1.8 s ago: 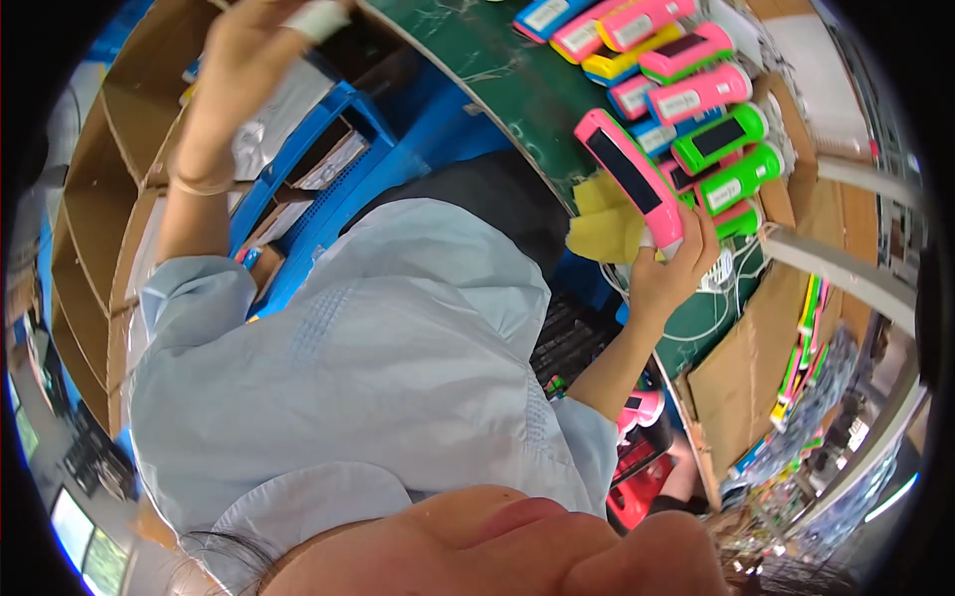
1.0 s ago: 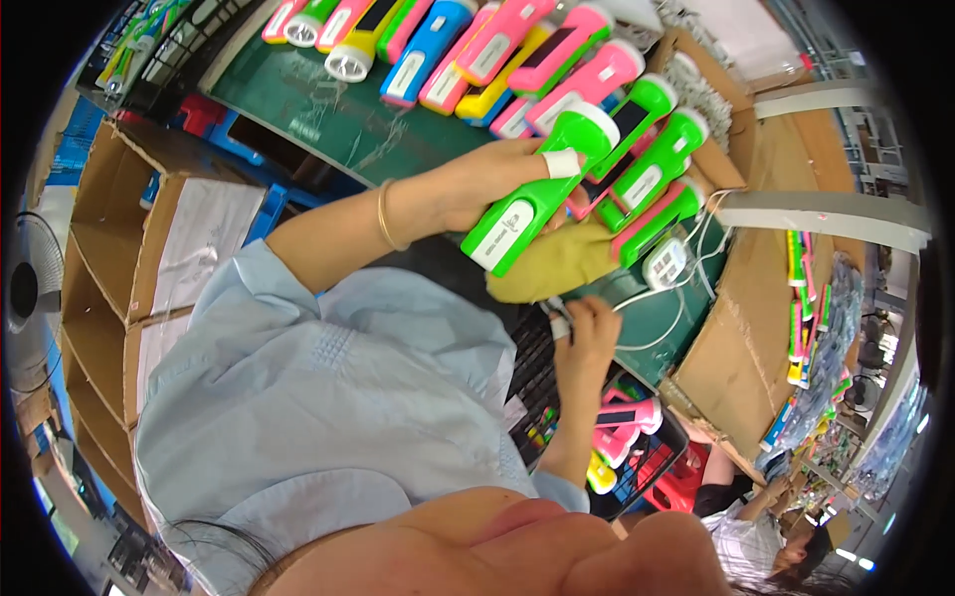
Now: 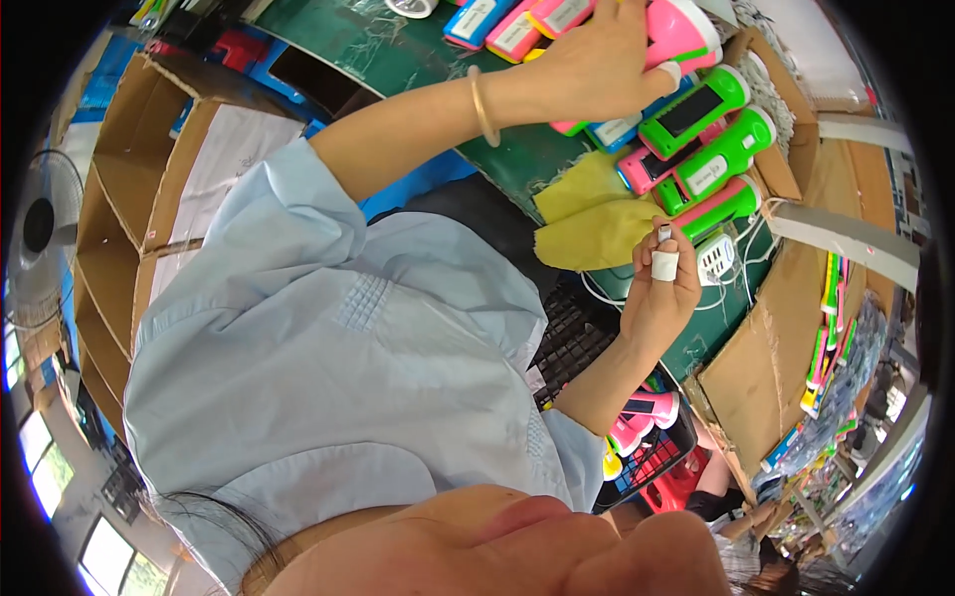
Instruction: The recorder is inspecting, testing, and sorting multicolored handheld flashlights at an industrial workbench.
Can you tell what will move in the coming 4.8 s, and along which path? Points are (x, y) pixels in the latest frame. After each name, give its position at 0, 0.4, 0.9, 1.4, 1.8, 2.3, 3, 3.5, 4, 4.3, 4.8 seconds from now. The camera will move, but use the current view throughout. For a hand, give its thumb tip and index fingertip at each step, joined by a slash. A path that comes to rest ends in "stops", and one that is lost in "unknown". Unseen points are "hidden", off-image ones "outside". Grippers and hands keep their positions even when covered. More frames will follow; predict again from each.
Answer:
green and pink flashlight: (645, 63) (628, 76) (649, 118) (672, 164) (621, 157) (621, 166) (645, 157) (613, 230) (595, 261) (581, 253) (613, 201)
white charging cable: (600, 295) (589, 291) (593, 288) (643, 300) (683, 300) (607, 292) (688, 294) (622, 298) (626, 298) (619, 300) (610, 296)
left hand: (667, 65)/outside (683, 76)/(657, 62) (659, 49)/(687, 90) (638, 175)/(677, 141) (626, 179)/(634, 132) (620, 201)/(636, 114) (624, 193)/(634, 103) (628, 261)/(640, 227) (592, 299)/(611, 266) (589, 289)/(603, 270) (650, 204)/(652, 178)
right hand: (666, 243)/(658, 219) (662, 186)/(673, 177) (589, 216)/(611, 186) (569, 196)/(616, 186) (636, 240)/(618, 247) (651, 201)/(646, 211) (634, 180)/(635, 191) (709, 193)/(681, 181) (690, 235)/(641, 195) (655, 210)/(640, 197) (691, 202)/(680, 179)

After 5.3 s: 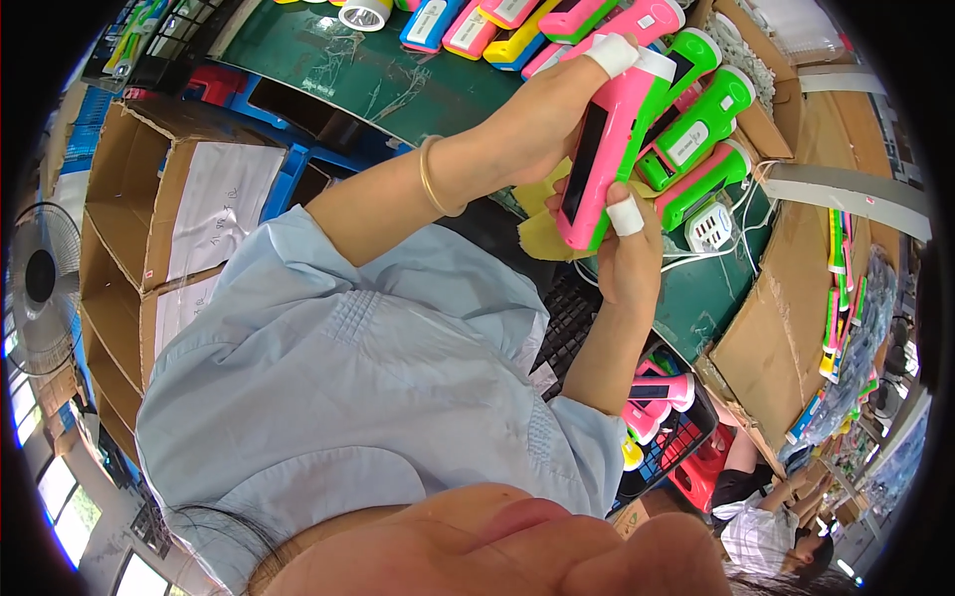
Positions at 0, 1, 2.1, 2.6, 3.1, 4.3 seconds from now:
green and pink flashlight: (612, 149) (785, 296) (823, 328) stops
blue and pink flashlight: hidden outside (606, 91) (541, 217) (590, 142) (598, 85)
white charging cable: (671, 264) (645, 290) (611, 261) (694, 271) (666, 265) (676, 254)
left hand: (624, 49)/(652, 76) outside (552, 79)/(568, 17) (574, 253)/(597, 220) (631, 100)/(648, 130) outside/(655, 48)
right hand: (609, 184)/(577, 170) (796, 310)/(776, 288) (653, 154)/(720, 106) (616, 172)/(635, 156) (611, 215)/(620, 185) (548, 218)/(557, 186)

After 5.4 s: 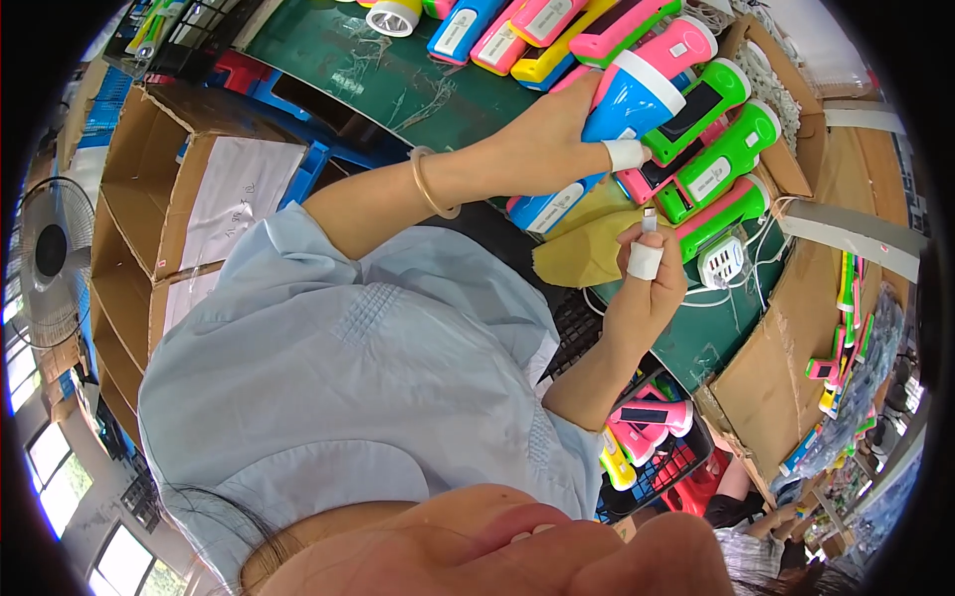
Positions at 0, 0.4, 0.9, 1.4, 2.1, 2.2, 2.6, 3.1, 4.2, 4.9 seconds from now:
blue and pink flashlight: (597, 146) (589, 162) (619, 138) (650, 168) (800, 335) (811, 357) (813, 366) (816, 382) stops
green and pink flashlight: hidden hidden hidden hidden hidden hidden hidden (758, 334) (629, 156) (626, 130)
white charging cable: (597, 305) (596, 306) (667, 297) (692, 312) (636, 321) (645, 324) (650, 308) (637, 315) (680, 300) (592, 312)
left hand: (637, 157)/(622, 112) (631, 201)/(630, 117) (625, 189)/(623, 95) (666, 96)/(679, 95) outside outside outside (576, 125)/(614, 208) (666, 118)/(672, 138) (670, 107)/(671, 117)
right hand: (642, 233)/(625, 242) (645, 192)/(640, 204) (644, 172)/(640, 167) (607, 209)/(651, 195) (795, 354)/(794, 336) (811, 374)/(813, 357) (762, 273)/(755, 253) (770, 227)/(756, 205) (644, 232)/(646, 209) (644, 182)/(655, 172)

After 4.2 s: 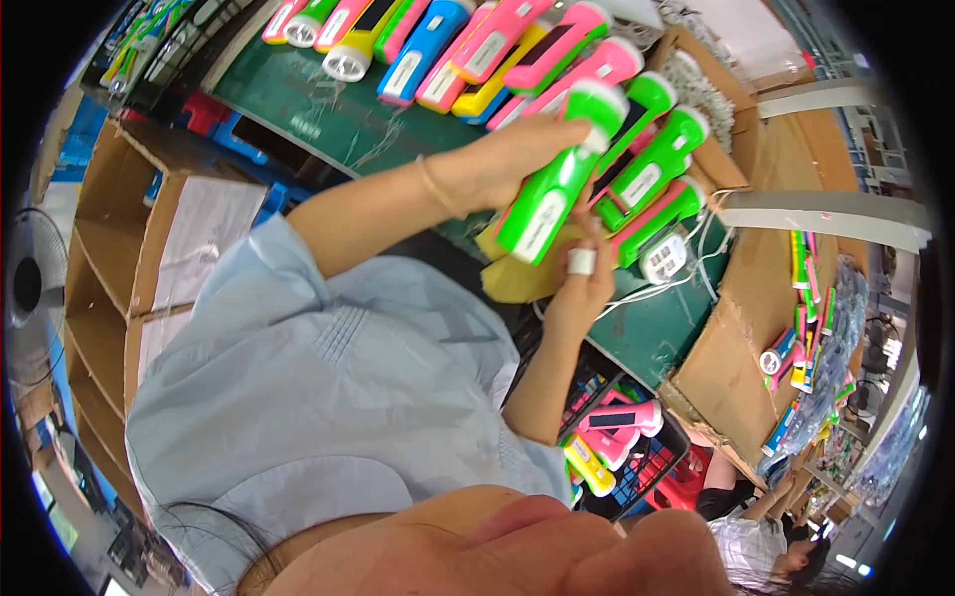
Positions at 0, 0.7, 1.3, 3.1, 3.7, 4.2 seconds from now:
green and pink flashlight: (561, 174) (555, 150) (506, 171) (562, 111) outside outside
white charging cable: (627, 301) (539, 320) (593, 312) hidden (578, 309) hidden
left hand: (591, 135)/(600, 152) (592, 124)/(598, 133) (462, 87)/(565, 136) (542, 202)/(520, 134) outside outside
right hand: (584, 242)/(584, 222) (575, 195)/(583, 185) (480, 299)/(494, 259) (530, 209)/(536, 187) (629, 267)/(634, 230) (606, 282)/(600, 261)

